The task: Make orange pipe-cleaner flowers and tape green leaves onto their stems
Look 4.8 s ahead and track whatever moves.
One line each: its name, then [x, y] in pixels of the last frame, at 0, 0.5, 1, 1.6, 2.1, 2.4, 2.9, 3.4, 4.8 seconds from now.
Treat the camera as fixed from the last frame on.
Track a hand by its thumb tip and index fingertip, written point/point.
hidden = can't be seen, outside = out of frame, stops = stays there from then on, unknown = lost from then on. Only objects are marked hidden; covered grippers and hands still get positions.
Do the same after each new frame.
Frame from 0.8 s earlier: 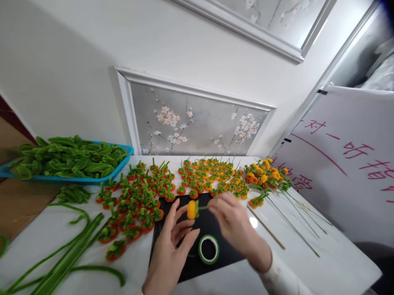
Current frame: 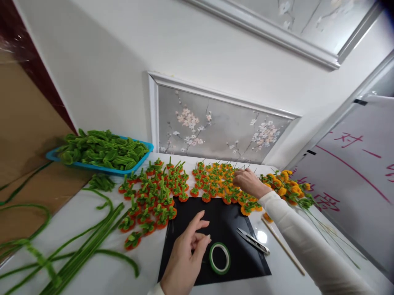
deep orange pipe-cleaner flower: [183, 197] [183, 197] [187, 199] [192, 202] [203, 221] [196, 213] [190, 214] [198, 221] [209, 234]
green floral tape roll: [219, 257] [219, 257] [219, 257] [219, 257] [219, 257] [222, 255] [226, 251] [230, 254] [237, 262]
left hand: [204, 237]/[202, 214] [203, 235]/[204, 217] [198, 228]/[203, 235] [188, 215]/[186, 206] [213, 231]/[210, 219] [200, 217]/[199, 206] [196, 217]/[193, 208] [202, 222]/[200, 217] [210, 227]/[212, 227]
right hand: [235, 183]/[235, 188] [201, 185]/[195, 186] [175, 205]/[168, 201] [200, 195]/[193, 195] [220, 217]/[215, 205] [200, 249]/[203, 245] [217, 230]/[215, 233] [221, 228]/[219, 230] [246, 224]/[247, 224]

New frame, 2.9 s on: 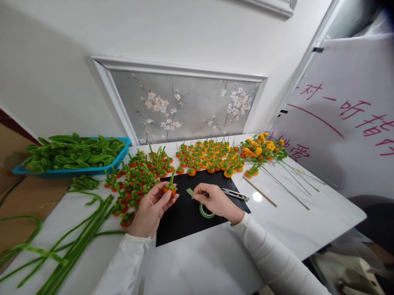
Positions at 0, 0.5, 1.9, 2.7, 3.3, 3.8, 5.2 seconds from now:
deep orange pipe-cleaner flower: [171, 189] [179, 193] [188, 200] [190, 200] [164, 189] [169, 191] [184, 200]
green floral tape roll: [207, 209] [208, 210] [212, 213] [212, 204] [199, 203] [204, 199] [216, 215]
left hand: [173, 189]/[171, 184] [180, 192]/[180, 189] [186, 193]/[190, 194] [190, 196]/[191, 195] [161, 186]/[161, 183] [166, 188]/[168, 185] [185, 196]/[185, 195]
right hand: [196, 195]/[195, 198] [196, 191]/[196, 194] [214, 182]/[215, 182] [218, 176]/[217, 178] [192, 185]/[184, 182] [207, 190]/[197, 189] [204, 202]/[203, 208]

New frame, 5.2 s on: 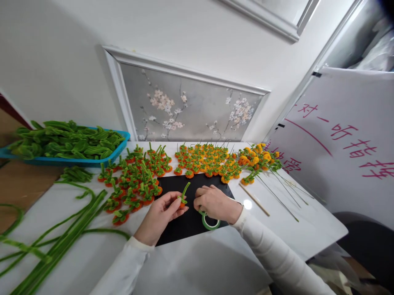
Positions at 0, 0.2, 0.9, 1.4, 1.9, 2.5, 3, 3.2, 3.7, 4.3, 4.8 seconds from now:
deep orange pipe-cleaner flower: [182, 202] [180, 202] [181, 205] [184, 203] [184, 204] [186, 207] [185, 208] [186, 208] [186, 213] [186, 213] [181, 227]
left hand: [184, 197]/[184, 197] [182, 197]/[181, 196] [183, 200]/[182, 198] [185, 202]/[185, 199] [188, 205]/[190, 200] [187, 205]/[186, 202] [188, 204]/[184, 198] [188, 205]/[185, 201] [187, 202]/[188, 206] [187, 207]/[189, 210] [186, 217]/[186, 223]
right hand: [201, 205]/[200, 212] [195, 207]/[195, 213] [190, 199]/[193, 202] [189, 200]/[190, 203] [191, 201]/[187, 207] [190, 205]/[179, 201] [191, 207]/[184, 211] [191, 205]/[185, 210] [192, 207]/[188, 212] [193, 207]/[188, 213] [189, 217]/[182, 225]

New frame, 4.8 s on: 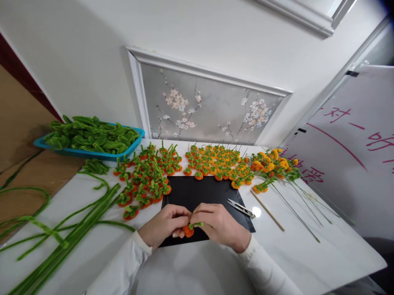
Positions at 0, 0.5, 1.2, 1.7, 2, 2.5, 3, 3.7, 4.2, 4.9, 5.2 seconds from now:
deep orange pipe-cleaner flower: [189, 229] [193, 215] [195, 215] [195, 208] [197, 213] [195, 211] [197, 211] [195, 214] [193, 212] [196, 215] [194, 209]
green floral tape roll: hidden [216, 230] [215, 233] [214, 217] [216, 229] [217, 222] [218, 216] [218, 214] [218, 213] [217, 213] hidden
left hand: [194, 219]/[194, 225] [197, 206]/[194, 208] [197, 205]/[198, 209] [201, 215]/[198, 203] [198, 205]/[198, 203] [198, 208]/[198, 207] [196, 203]/[198, 200] [195, 203]/[198, 209] [202, 214]/[199, 214] [199, 207]/[198, 205] [201, 214]/[200, 205]
right hand: [197, 220]/[189, 227] [198, 211]/[199, 215] [202, 209]/[198, 215] [202, 207]/[200, 212] [201, 207]/[200, 213] [200, 207]/[200, 214] [202, 209]/[202, 216] [201, 211]/[199, 215] [198, 211]/[198, 216] [201, 207]/[200, 213] [201, 206]/[200, 210]

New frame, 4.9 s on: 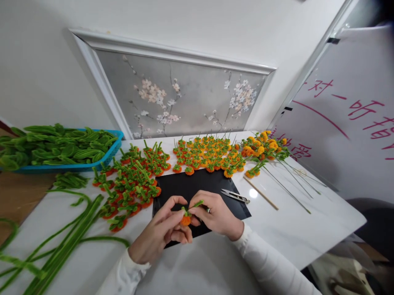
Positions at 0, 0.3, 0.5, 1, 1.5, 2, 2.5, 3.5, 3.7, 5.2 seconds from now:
deep orange pipe-cleaner flower: [186, 218] [184, 211] [182, 211] [182, 210] [182, 211] [182, 206] [184, 209] [185, 216] [184, 217] [184, 213]
left hand: [187, 209]/[187, 206] [192, 215]/[190, 206] [190, 213]/[189, 207] [191, 213]/[192, 209] [190, 212]/[191, 205] [182, 210]/[186, 200] [183, 216]/[190, 197] [186, 205]/[191, 222] [185, 204]/[192, 205] [191, 213]/[189, 213]
right hand: [191, 208]/[191, 214] [192, 206]/[191, 211] [191, 207]/[189, 212] [194, 209]/[188, 211] [194, 209]/[189, 208] [189, 209]/[184, 212] [196, 211]/[186, 211] [195, 215]/[188, 219] [193, 216]/[186, 216] [194, 211]/[192, 214]

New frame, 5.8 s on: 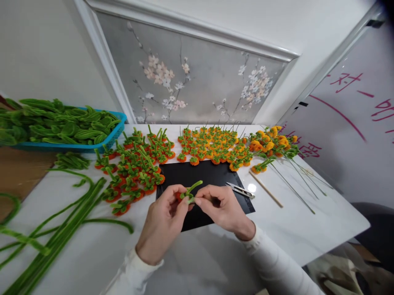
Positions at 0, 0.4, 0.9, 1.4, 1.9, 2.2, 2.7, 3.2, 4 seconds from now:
deep orange pipe-cleaner flower: [184, 196] [188, 199] [190, 199] [190, 200] [189, 198] [190, 198] [190, 201] [193, 207] [190, 201]
left hand: [189, 198]/[189, 194] [196, 202]/[196, 197] [192, 197]/[194, 198] [192, 197]/[192, 197] [191, 196]/[187, 192] [196, 202]/[194, 194] [197, 205]/[199, 203] [196, 205]/[198, 204] [197, 206]/[195, 202]
right hand: [197, 201]/[196, 205] [198, 196]/[199, 202] [195, 200]/[198, 206] [199, 197]/[188, 196] [199, 197]/[191, 200] [197, 197]/[194, 200] [197, 200]/[196, 203] [201, 203]/[196, 208] [199, 202]/[199, 208]

